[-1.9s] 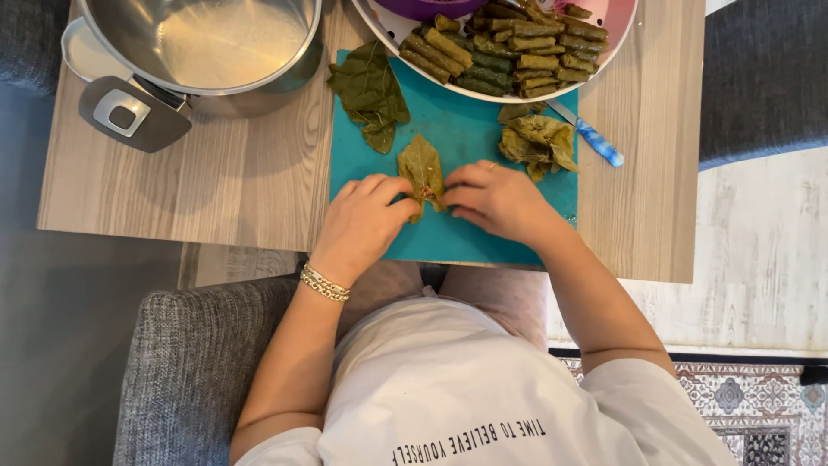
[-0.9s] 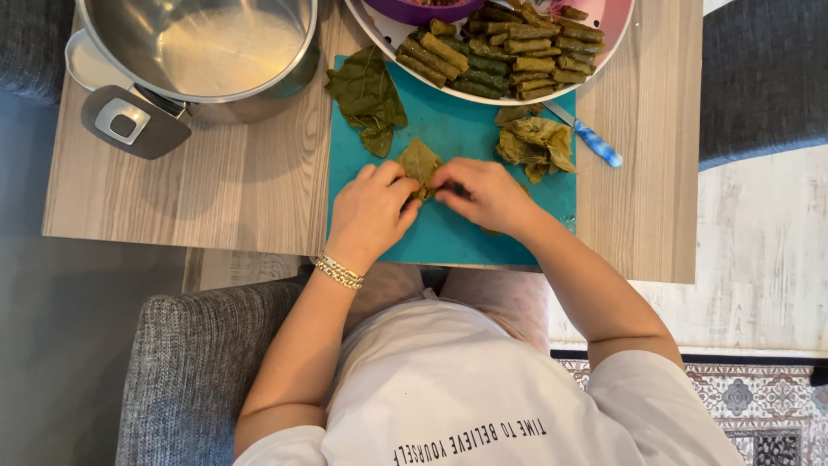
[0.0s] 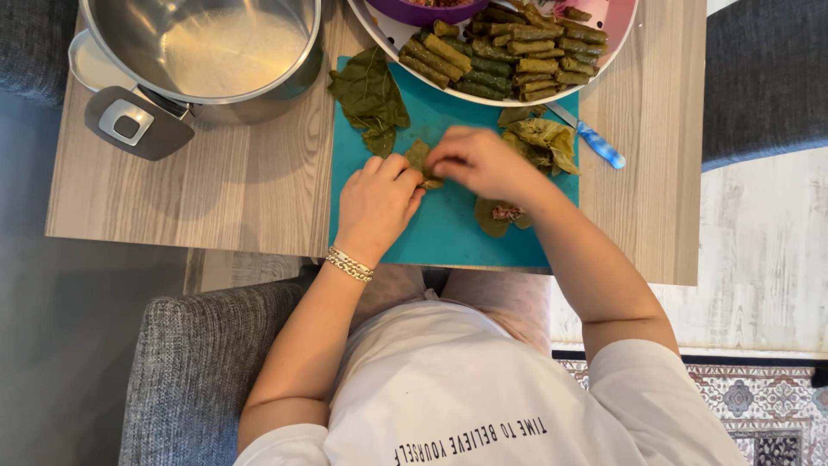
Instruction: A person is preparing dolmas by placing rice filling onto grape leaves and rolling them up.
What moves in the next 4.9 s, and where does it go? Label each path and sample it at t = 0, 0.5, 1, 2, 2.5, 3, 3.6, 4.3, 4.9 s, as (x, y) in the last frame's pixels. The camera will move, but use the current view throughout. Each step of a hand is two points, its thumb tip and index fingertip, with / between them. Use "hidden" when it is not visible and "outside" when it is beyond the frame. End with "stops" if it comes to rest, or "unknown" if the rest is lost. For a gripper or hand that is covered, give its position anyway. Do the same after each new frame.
left hand: (422, 195)/(417, 183) (422, 195)/(419, 184) (422, 194)/(419, 184) (422, 187)/(416, 177) (421, 180)/(415, 173) (421, 181)/(418, 170) (417, 176)/(413, 163) (421, 190)/(417, 177) (424, 181)/(418, 167)

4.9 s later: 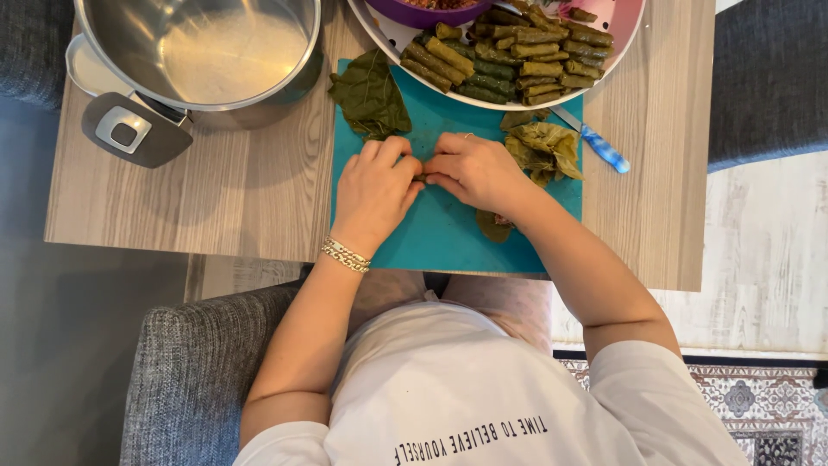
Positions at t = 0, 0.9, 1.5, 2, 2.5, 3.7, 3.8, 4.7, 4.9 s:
stuffed grape leaf: (422, 176) (419, 158) (466, 135) hidden hidden hidden hidden hidden hidden
left hand: (421, 187)/(415, 173) (410, 171)/(409, 162) (457, 152)/(453, 150) (483, 160)/(484, 136) (482, 172)/(482, 148) (493, 254)/(491, 232) (492, 254)/(493, 231) (453, 258)/(458, 234) (455, 257)/(459, 239)
right hand: (432, 183)/(431, 174) (427, 167)/(429, 154) (492, 106)/(463, 85) outside unknown

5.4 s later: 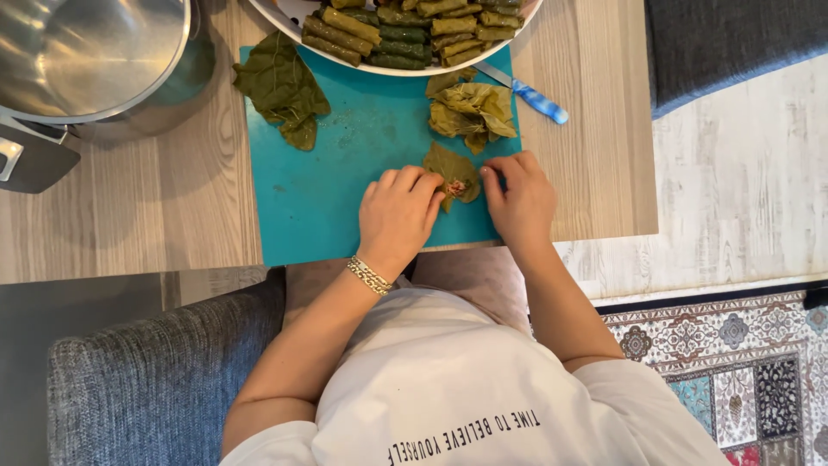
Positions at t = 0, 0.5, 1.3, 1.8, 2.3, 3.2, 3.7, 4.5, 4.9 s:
stuffed grape leaf: (454, 179) (452, 176) (448, 173) (446, 168) (448, 163) (443, 157) (444, 157) (445, 156) (448, 170)
left hand: (441, 196)/(438, 183) (448, 199)/(443, 183) (451, 201)/(440, 159) (441, 209)/(446, 199) (444, 174)/(440, 166) (446, 183)/(438, 177) (448, 177)/(441, 169) (448, 178)/(442, 165) (446, 189)/(435, 185)
right hand: (482, 171)/(484, 170) (475, 169)/(483, 171) (465, 196)/(454, 160) (479, 198)/(472, 191) (463, 171)/(464, 164) (458, 176)/(454, 168) (455, 169)/(452, 160) (457, 171)/(455, 161) (458, 189)/(456, 179)

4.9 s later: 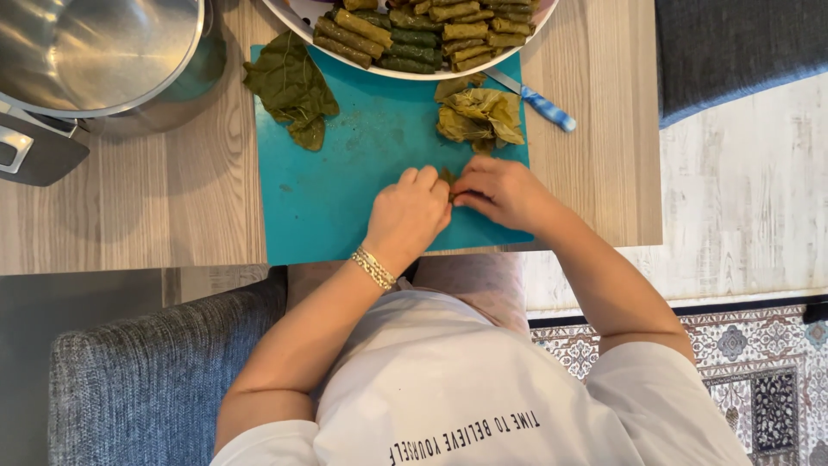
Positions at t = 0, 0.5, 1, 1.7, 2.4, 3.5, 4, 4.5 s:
stuffed grape leaf: (449, 185) (450, 186) (449, 192) (451, 197) (453, 183) (524, 71) hidden hidden
left hand: (447, 203)/(436, 199) (438, 201)/(436, 203) (447, 210)/(438, 207) (448, 209)/(442, 198) (436, 190)/(438, 184) (459, 127)/(459, 128) (447, 134)/(441, 107) (445, 135)/(437, 108)
right hand: (459, 203)/(457, 193) (457, 204)/(456, 191) (457, 208)/(455, 198) (458, 203)/(457, 193) (459, 192)/(457, 179) (545, 3)/(524, 12) unknown

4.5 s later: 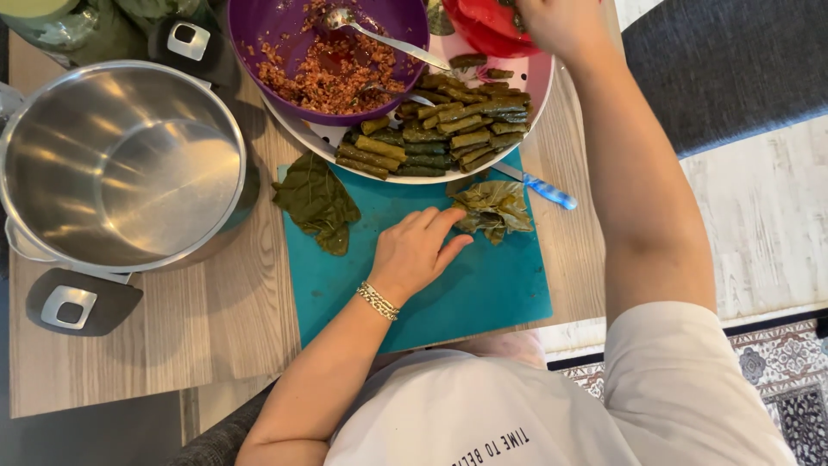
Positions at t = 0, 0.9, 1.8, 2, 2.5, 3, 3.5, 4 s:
large olive-green grape leaf: (498, 207) (501, 211) (558, 190) (554, 203) (526, 233) (572, 226) (511, 293) (415, 286)
left hand: (470, 240)/(460, 216) (467, 237)/(462, 223) (475, 216)/(458, 191) (509, 213)/(479, 167) (499, 228)/(502, 215) (486, 212)/(480, 194) (492, 291)/(497, 265) (388, 288)/(387, 277)

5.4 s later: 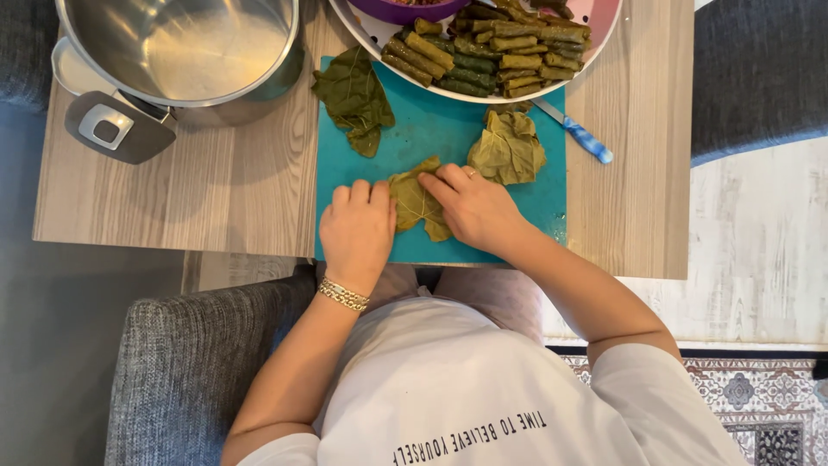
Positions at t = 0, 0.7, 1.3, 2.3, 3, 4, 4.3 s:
left hand: (390, 203)/(385, 189) (399, 219)/(404, 201) (395, 216)/(400, 198) (408, 259)/(406, 249) (406, 246)/(409, 224) (410, 60)/(407, 10) (407, 61)/(407, 8)
right hand: (450, 212)/(421, 177) (439, 202)/(431, 176) (451, 236)/(433, 219) (436, 243)/(410, 223) (474, 163)/(459, 149) outside outside

